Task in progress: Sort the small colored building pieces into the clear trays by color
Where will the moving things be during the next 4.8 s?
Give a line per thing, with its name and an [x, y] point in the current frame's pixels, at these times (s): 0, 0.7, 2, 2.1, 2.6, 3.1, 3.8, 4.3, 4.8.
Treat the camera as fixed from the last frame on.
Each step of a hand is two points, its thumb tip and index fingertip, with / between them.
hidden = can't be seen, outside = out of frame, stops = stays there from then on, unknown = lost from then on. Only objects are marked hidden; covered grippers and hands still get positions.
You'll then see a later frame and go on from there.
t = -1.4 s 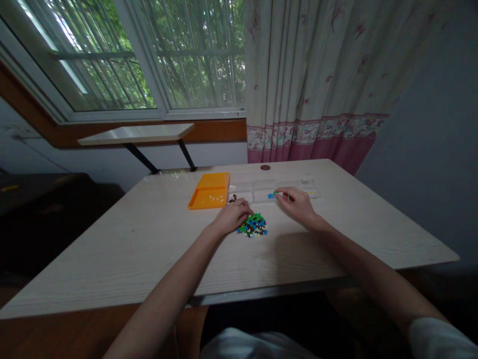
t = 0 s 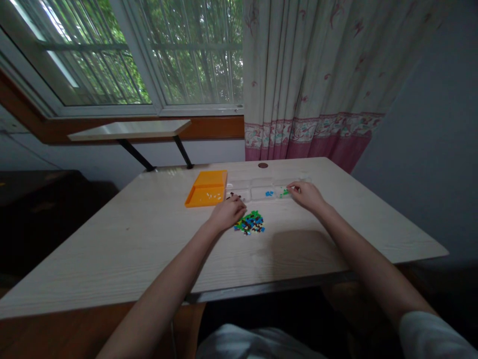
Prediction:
small green building piece: hidden [257, 207] [270, 193] [272, 191] hidden hidden hidden hidden hidden
small green building piece: hidden hidden hidden hidden hidden [254, 205] [256, 205] [266, 198] [272, 192]
left hand: [245, 210]/[245, 209] [254, 207]/[254, 210] [251, 214]/[250, 214] [251, 213]/[250, 214] [250, 210]/[250, 212] [255, 205]/[253, 209] [258, 205]/[254, 210] [248, 209]/[248, 211] [246, 212]/[247, 214]
right hand: [290, 189]/[287, 188] [261, 209]/[259, 207] [274, 195]/[272, 194] [277, 193]/[274, 191] [298, 184]/[296, 183] [260, 208]/[262, 203] [258, 209]/[259, 206] [268, 200]/[267, 196] [275, 194]/[273, 191]

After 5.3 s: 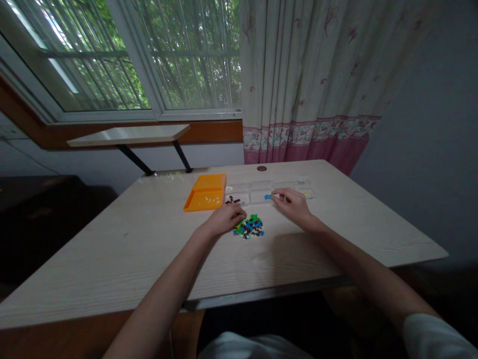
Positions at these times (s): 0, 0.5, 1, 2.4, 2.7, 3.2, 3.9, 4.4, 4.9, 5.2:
small green building piece: [270, 195] [286, 189] hidden hidden hidden hidden hidden hidden hidden hidden
small green building piece: hidden hidden hidden [255, 211] [267, 197] [270, 195] [285, 194] hidden hidden hidden
small green building piece: hidden hidden hidden hidden hidden hidden hidden [253, 214] [254, 212] [267, 198]
left hand: [244, 216]/[246, 218] [242, 217]/[244, 220] [239, 221]/[244, 218] [253, 212]/[253, 214] [243, 216]/[248, 217] [244, 218]/[245, 220] [243, 215]/[245, 216] [250, 216]/[250, 215] [249, 214]/[251, 212] [243, 214]/[253, 212]
right hand: [274, 198]/[272, 195] [288, 192]/[287, 190] [272, 204]/[270, 205] [258, 214]/[256, 211] [270, 200]/[268, 197] [273, 198]/[270, 195] [288, 188]/[285, 184] [258, 217]/[255, 214] [259, 215]/[257, 213] [269, 202]/[267, 200]

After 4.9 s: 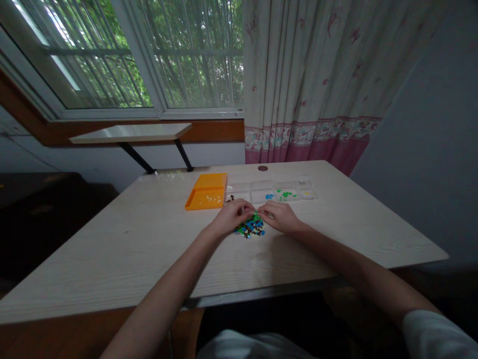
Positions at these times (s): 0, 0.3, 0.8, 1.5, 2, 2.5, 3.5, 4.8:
small green building piece: [256, 211] [268, 198] [268, 197] [286, 189] hidden hidden hidden hidden
small green building piece: hidden hidden hidden hidden hidden [256, 212] [269, 196] hidden
right hand: [261, 214]/[259, 213] [271, 201]/[269, 200] [272, 201]/[269, 199] [290, 190]/[287, 190] [271, 204]/[267, 204] [258, 217]/[256, 212] [273, 200]/[270, 196] [258, 214]/[257, 211]

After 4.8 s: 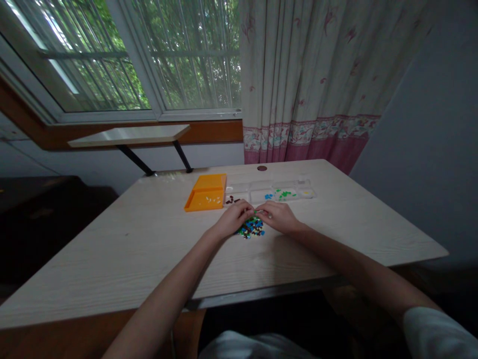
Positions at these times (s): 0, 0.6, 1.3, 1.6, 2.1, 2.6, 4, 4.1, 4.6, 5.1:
small green building piece: [255, 211] [265, 200] [278, 189] [286, 190] hidden hidden hidden hidden hidden hidden
long green building piece: hidden hidden hidden [252, 211] [255, 211] [266, 198] hidden hidden hidden hidden
small green building piece: hidden hidden hidden hidden hidden hidden [255, 210] [256, 211] [256, 211] [274, 197]
right hand: [258, 215]/[256, 211] [267, 202]/[264, 201] [281, 192]/[277, 190] [288, 189]/[286, 188] [261, 216]/[258, 208] [270, 201]/[267, 196] [276, 198]/[274, 194] [268, 205]/[265, 200] [260, 213]/[257, 211] [275, 198]/[272, 195]

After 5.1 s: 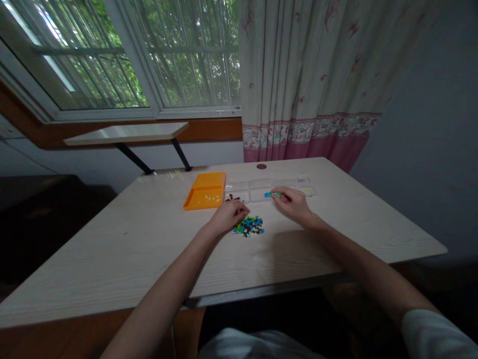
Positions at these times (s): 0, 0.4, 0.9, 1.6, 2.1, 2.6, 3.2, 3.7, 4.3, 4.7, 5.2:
small yellow building piece: hidden hidden hidden [253, 206] [255, 207] [274, 194] [300, 182] [307, 186] hidden hidden hidden
small yellow building piece: hidden hidden hidden hidden hidden hidden hidden hidden [253, 213] [253, 213] [267, 200]
left hand: [245, 213]/[248, 214] [245, 215]/[248, 216] [246, 214]/[247, 215] [252, 208]/[252, 208] [251, 208]/[253, 208] [233, 222]/[229, 225] [238, 223]/[228, 224] [233, 224]/[233, 225] [251, 215]/[251, 215] [253, 216]/[252, 216] [239, 224]/[234, 226]
right hand: [274, 196]/[271, 193] [275, 196]/[272, 193] [284, 188]/[284, 185] [256, 210]/[255, 207] [259, 209]/[257, 207] [277, 196]/[274, 195] [300, 184]/[299, 184] [308, 185]/[306, 186] [257, 216]/[256, 216] [257, 217]/[256, 215] [270, 203]/[267, 202]

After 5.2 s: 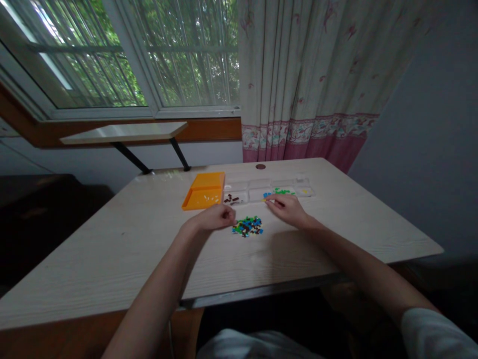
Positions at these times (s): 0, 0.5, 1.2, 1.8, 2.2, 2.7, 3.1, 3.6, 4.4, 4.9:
small yellow building piece: [264, 199] [265, 199] [304, 189] hidden hidden hidden hidden hidden hidden hidden
dark brown building piece: hidden hidden hidden [251, 212] [252, 209] [253, 207] [246, 198] [229, 196] hidden hidden
left hand: [237, 223]/[231, 225] [234, 224]/[230, 226] [229, 223]/[233, 225] [249, 216]/[249, 215] [250, 213]/[250, 211] [251, 210]/[250, 209] [244, 201]/[244, 200] [226, 195]/[226, 196] [249, 213]/[251, 214] [255, 215]/[253, 214]
right hand: [268, 203]/[265, 202] [268, 202]/[265, 201] [305, 186]/[305, 186] [256, 215]/[253, 212] [258, 211]/[255, 211] [258, 209]/[256, 208] [263, 216]/[261, 216] [266, 225]/[262, 226] [264, 221]/[261, 222] [260, 214]/[258, 213]

